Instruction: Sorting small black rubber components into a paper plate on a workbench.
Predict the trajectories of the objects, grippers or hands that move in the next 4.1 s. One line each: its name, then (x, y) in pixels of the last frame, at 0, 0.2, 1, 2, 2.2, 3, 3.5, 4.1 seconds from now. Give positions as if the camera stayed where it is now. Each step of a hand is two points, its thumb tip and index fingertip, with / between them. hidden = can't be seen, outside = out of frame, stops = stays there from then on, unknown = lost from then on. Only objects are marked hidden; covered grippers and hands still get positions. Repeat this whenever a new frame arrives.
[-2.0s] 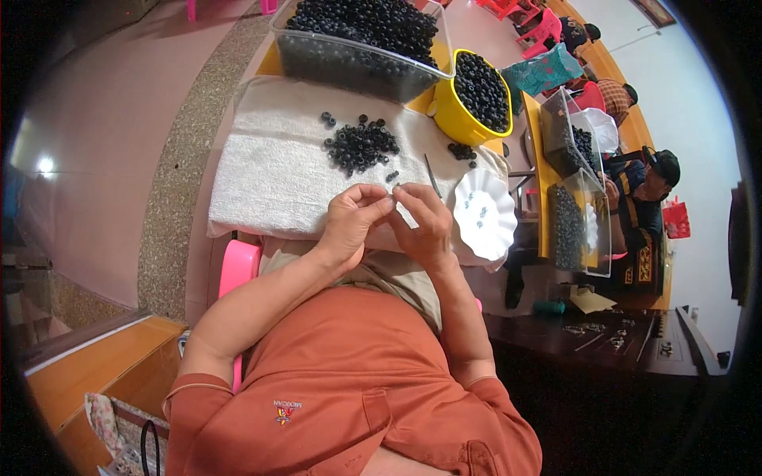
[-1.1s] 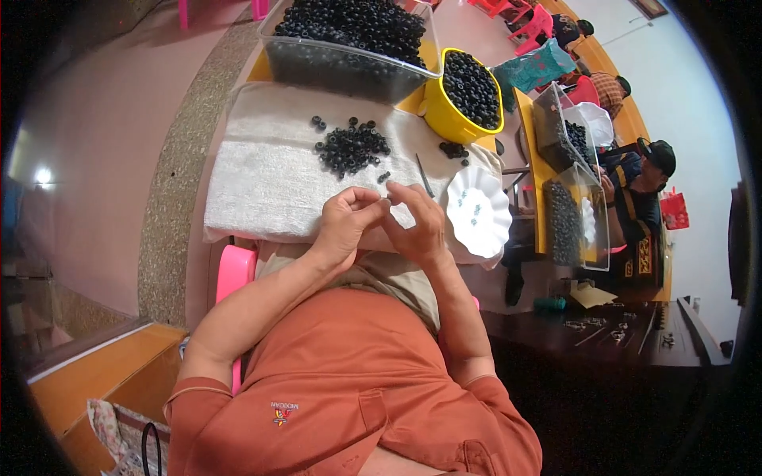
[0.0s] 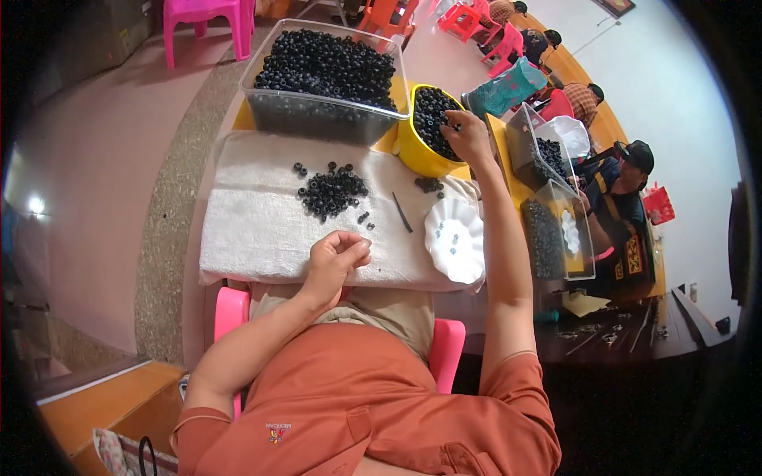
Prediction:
small black rubber ring: hidden hidden hidden hidden hidden (371, 216) (368, 237) (376, 245)
right hand: (449, 129)/(452, 115) (455, 130)/(457, 118) (376, 200)/(375, 189) (373, 199)/(375, 192) (371, 199)/(372, 189) (376, 228)/(371, 212) (371, 250)/(369, 234) (378, 252)/(374, 239)

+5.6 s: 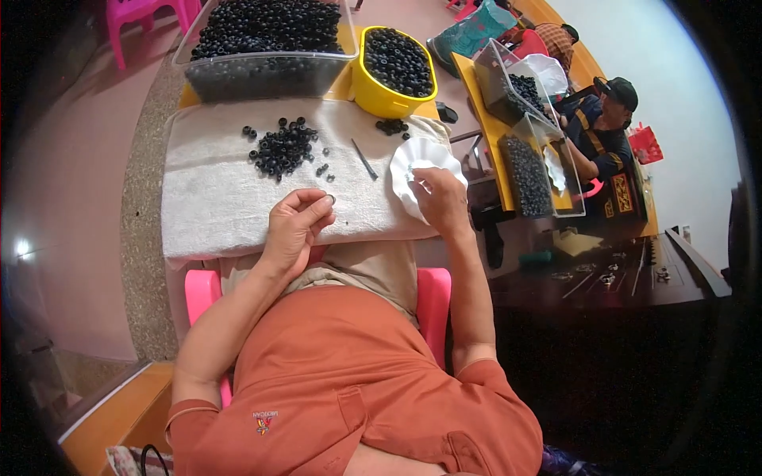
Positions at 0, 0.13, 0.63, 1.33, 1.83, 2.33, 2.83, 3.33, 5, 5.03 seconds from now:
small black rubber ring: (331, 199) (332, 200) (331, 201) (330, 201) (332, 204) (345, 211) (413, 198) (431, 201) hidden hidden
left hand: (324, 202)/(322, 196) (325, 203)/(323, 196) (326, 202)/(323, 197) (326, 203)/(324, 198) (328, 204)/(327, 196) (340, 211)/(344, 205) (413, 199)/(413, 200) (432, 199)/(430, 205) (427, 196)/(418, 195) (427, 196)/(418, 195)
right hand: (413, 185)/(413, 176) (417, 184)/(416, 174) (441, 176)/(437, 168) (429, 197)/(427, 194) (430, 198)/(431, 189) (432, 195)/(432, 188) (429, 203)/(429, 197) (437, 204)/(438, 199) (433, 201)/(432, 192) (432, 201)/(431, 191)

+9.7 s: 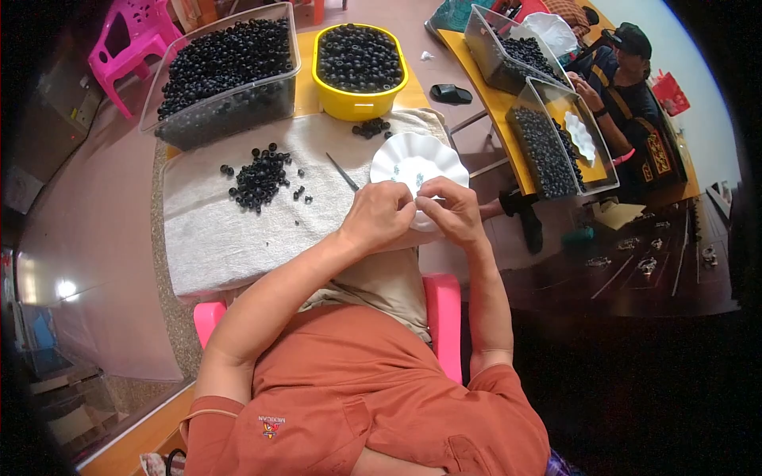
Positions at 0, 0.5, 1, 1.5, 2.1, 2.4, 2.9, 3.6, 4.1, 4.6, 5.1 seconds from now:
small black rubber ring: hidden hidden hidden (411, 207) (383, 214) (373, 223) (364, 224) (285, 205) stops
left hand: (412, 204)/(406, 202) (410, 201)/(404, 201) (408, 203)/(404, 204) (403, 204)/(407, 209) (375, 216)/(381, 212) (365, 221)/(370, 215) (355, 225)/(360, 222) (279, 207)/(279, 202) stops
right hand: (423, 203)/(421, 197) (424, 199)/(425, 190) (420, 205)/(415, 193) (412, 208)/(407, 200) (392, 211)/(390, 209) (381, 221)/(380, 218) (368, 228)/(366, 226) (324, 209)/(314, 197) (331, 202)/(322, 198) (340, 203)/(331, 202) (334, 205)/(333, 204)

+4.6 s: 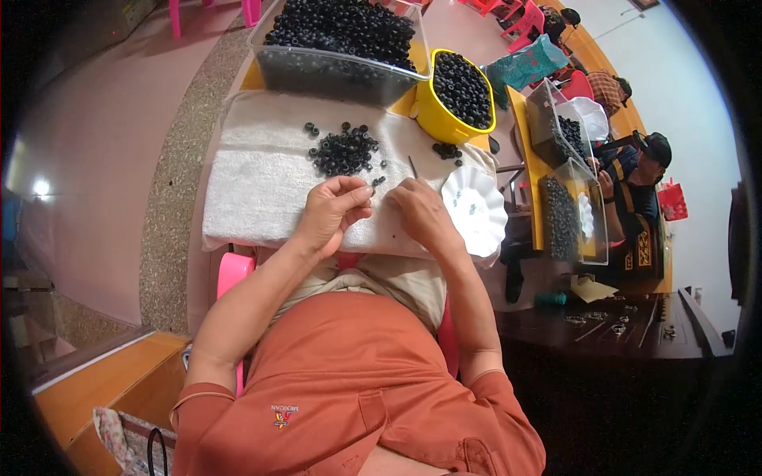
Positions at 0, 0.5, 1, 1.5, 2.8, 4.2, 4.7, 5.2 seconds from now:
small black rubber ring: (370, 190) (371, 192) (372, 192) (373, 194) (381, 202) stops
left hand: (366, 190)/(363, 185) (366, 190)/(363, 185) (367, 190)/(364, 187) (369, 191)/(366, 188) (377, 204)/(376, 199) (373, 198)/(370, 194) stops
right hand: (405, 204)/(396, 200) (401, 204)/(399, 202) (405, 204)/(401, 202) (401, 206)/(396, 201) (395, 196)/(389, 194) (390, 199)/(388, 189) (381, 208)/(391, 182) (379, 208)/(389, 185)

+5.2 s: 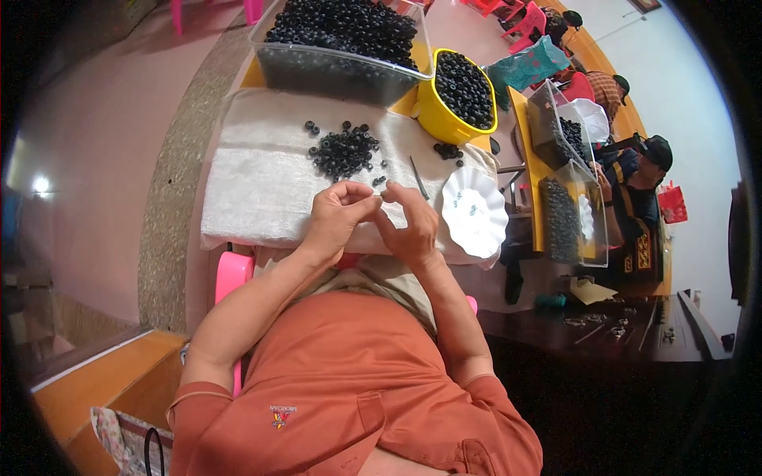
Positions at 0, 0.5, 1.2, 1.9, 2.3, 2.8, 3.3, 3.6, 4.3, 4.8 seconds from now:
small black rubber ring: (380, 199) (382, 201) (469, 82) hidden hidden hidden hidden hidden hidden hidden
right hand: (380, 208)/(390, 185) (380, 210)/(388, 189) (472, 87)/(473, 77) (496, 183)/(497, 177) (470, 213)/(471, 205) (391, 187)/(388, 175) (388, 200)/(389, 189) (398, 198)/(399, 189) (377, 165)/(376, 155) (378, 170)/(372, 161)

